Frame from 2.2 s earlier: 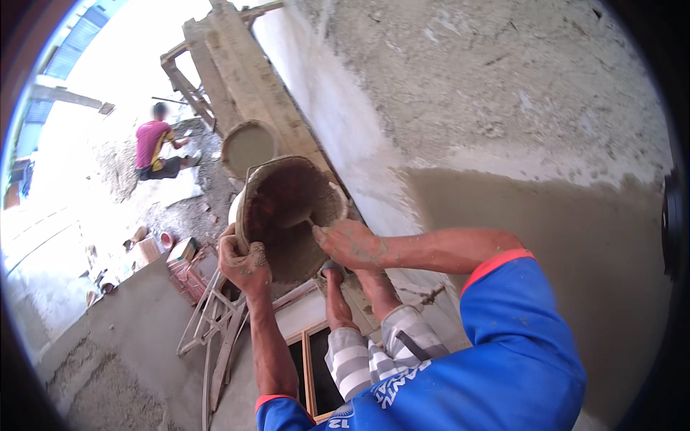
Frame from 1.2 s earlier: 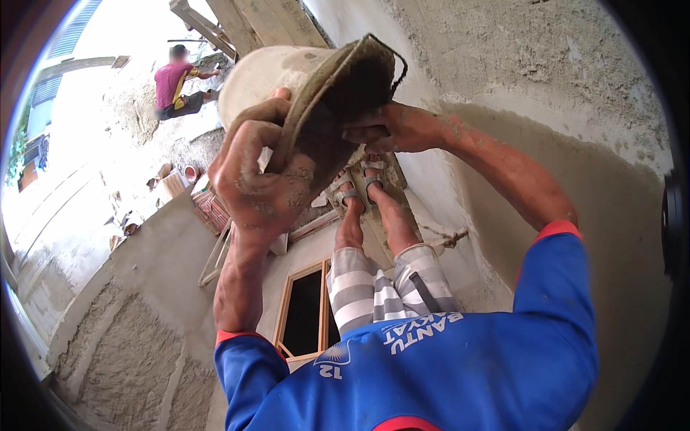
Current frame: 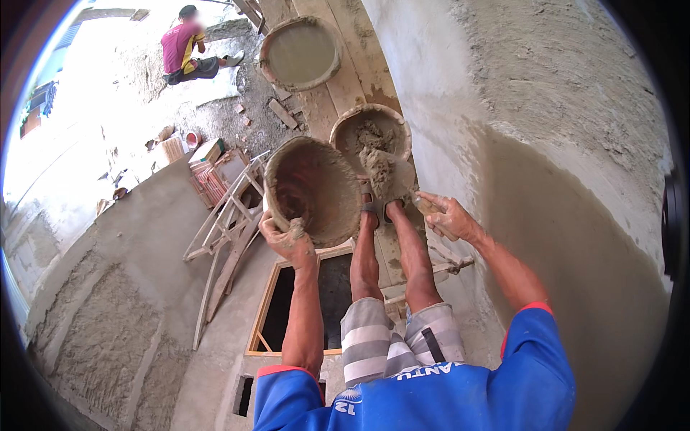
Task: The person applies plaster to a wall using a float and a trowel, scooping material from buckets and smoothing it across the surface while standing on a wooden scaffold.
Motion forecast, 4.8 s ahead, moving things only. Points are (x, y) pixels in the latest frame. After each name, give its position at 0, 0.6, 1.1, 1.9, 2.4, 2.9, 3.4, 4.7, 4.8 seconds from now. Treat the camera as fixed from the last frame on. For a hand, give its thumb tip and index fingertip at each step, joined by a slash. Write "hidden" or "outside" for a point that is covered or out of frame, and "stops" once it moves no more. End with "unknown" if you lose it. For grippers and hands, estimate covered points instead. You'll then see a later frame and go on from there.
white mortar-stained bucket: (313, 192) (293, 182) (295, 168) (288, 178) (242, 190) (249, 190) (255, 190) (281, 172) (282, 170)
steel trowel with wooden handle: (401, 189) (399, 143) (301, 167) (327, 198) (324, 168) (310, 227) (401, 189) (337, 225) (338, 225)
left hand: (299, 218)/(285, 218) (265, 216)/(252, 213) (251, 206)/(237, 196) (248, 210)/(237, 202) (247, 229)/(231, 224) (225, 216)/(207, 207) (233, 215)/(216, 208) (262, 189)/(251, 176) (264, 187)/(252, 173)
right hand: (429, 220)/(418, 195) (413, 199)/(409, 164) (342, 212)/(332, 189) (379, 224)/(357, 198) (358, 186)/(340, 165) (360, 237)/(336, 223) (431, 241)/(419, 211) (376, 227)/(362, 221) (380, 228)/(365, 221)

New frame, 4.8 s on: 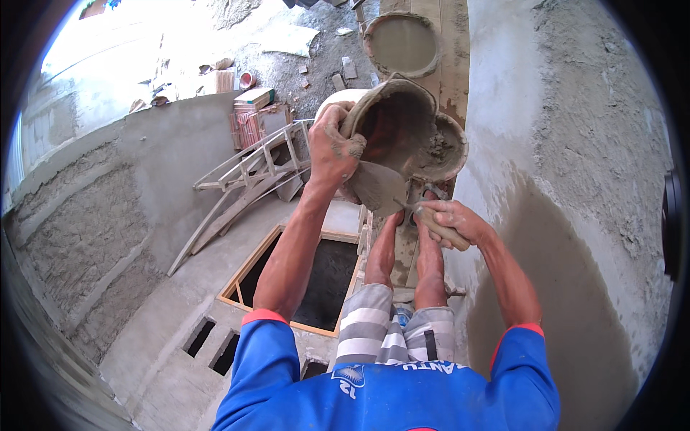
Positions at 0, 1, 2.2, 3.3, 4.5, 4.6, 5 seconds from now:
white mortar-stained bucket: (381, 131) (371, 171) (373, 183) (428, 171) (386, 175) (385, 175) (398, 155)
steel trowel with wooden handle: (399, 200) (441, 218) (443, 189) (507, 143) (432, 183) (446, 176) (430, 132)
left hand: (358, 138)/(352, 122) (330, 175)/(322, 150) (332, 181)/(330, 155) (363, 179)/(375, 171) (380, 187)/(366, 183) (373, 178)/(359, 176) (388, 160)/(374, 158)
right hand: (438, 215)/(419, 207) (466, 246)/(462, 229) (450, 205)/(457, 188) (470, 197)/(477, 186) (438, 212)/(442, 208) (458, 210)/(460, 199) (423, 181)/(436, 160)

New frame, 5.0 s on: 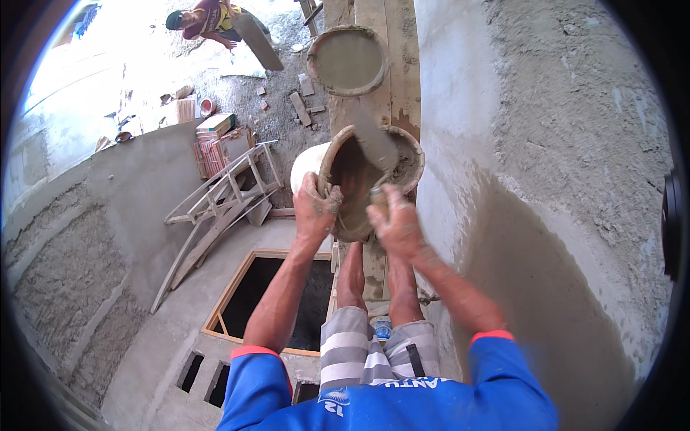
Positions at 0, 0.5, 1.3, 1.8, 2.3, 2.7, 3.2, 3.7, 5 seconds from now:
white mortar-stained bucket: (347, 181) (353, 198) (345, 180) (348, 175) (355, 167) (360, 175) (356, 180) (364, 174) (337, 161)
steel trowel with wooden handle: (377, 153) (406, 186) (384, 201) (387, 168) (371, 160) (361, 152) (364, 162) (384, 184) (390, 205)
left hand: (337, 189)/(323, 188) (349, 212)/(339, 212) (346, 178)/(336, 169) (329, 171)/(319, 170) (326, 162)/(315, 161) (324, 172)/(313, 171) (308, 188)/(298, 187) (324, 184)/(311, 181) (289, 194)/(275, 189)
right hand: (374, 205)/(386, 181) (378, 205)/(388, 201) (406, 203)/(412, 196) (403, 204)/(408, 194) (392, 196)/(393, 188) (384, 194)/(383, 168) (396, 207)/(396, 200) (404, 211)/(404, 201) (444, 232)/(419, 230)

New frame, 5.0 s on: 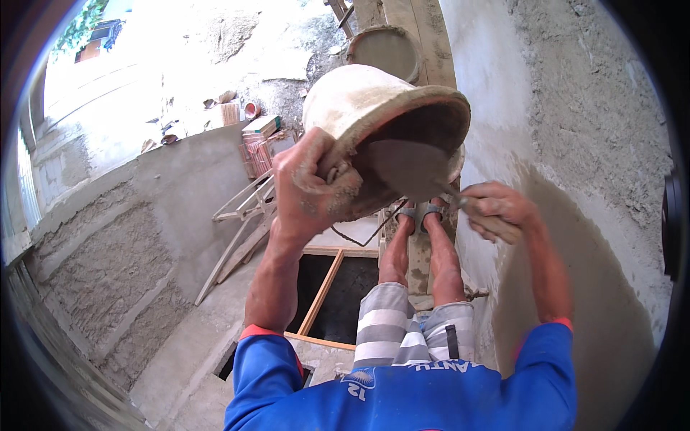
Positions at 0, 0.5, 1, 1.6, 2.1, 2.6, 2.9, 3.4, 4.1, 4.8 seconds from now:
white mortar-stained bucket: (383, 135) (377, 123) (357, 155) (354, 209) (350, 217) (352, 216) (355, 212) (358, 209) (358, 209) (344, 153)
steel trowel with wooden handle: (431, 181) (427, 173) (415, 205) (446, 158) (432, 168) (446, 171) (443, 146) (441, 165) (455, 156) (433, 165)
left hand: (344, 163)/(332, 158) (369, 185)/(358, 168) (319, 174)/(306, 176) (329, 227)/(319, 229) (333, 234)/(325, 235) (334, 232)/(328, 232) (341, 230)/(333, 229) (341, 231)/(333, 235) (347, 224)/(338, 226) (324, 188)/(313, 183)
right hand: (480, 203)/(459, 205) (447, 180)/(445, 191) (458, 227)/(434, 230) (436, 171)/(441, 168) (427, 179)/(433, 184) (441, 172)/(446, 177) (445, 171)/(449, 167) (428, 188)/(434, 187) (446, 169)/(454, 173) (434, 185)/(441, 187)

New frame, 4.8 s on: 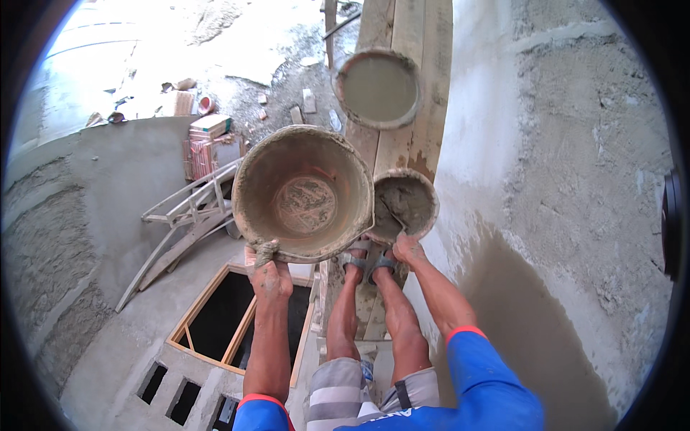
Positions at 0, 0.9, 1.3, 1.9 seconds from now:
white mortar-stained bucket: (303, 194) (205, 23) (254, 27) hidden
steel trowel with wooden handle: (397, 219) (411, 244) (426, 238) (423, 214)
left hand: (275, 242)/(261, 231) (152, 79)/(170, 78) (284, 270)/(275, 258) (286, 345)/(280, 339)
right hand: (394, 242)/(400, 243) (409, 284)/(416, 264) (427, 268)/(432, 252) (423, 226)/(423, 219)

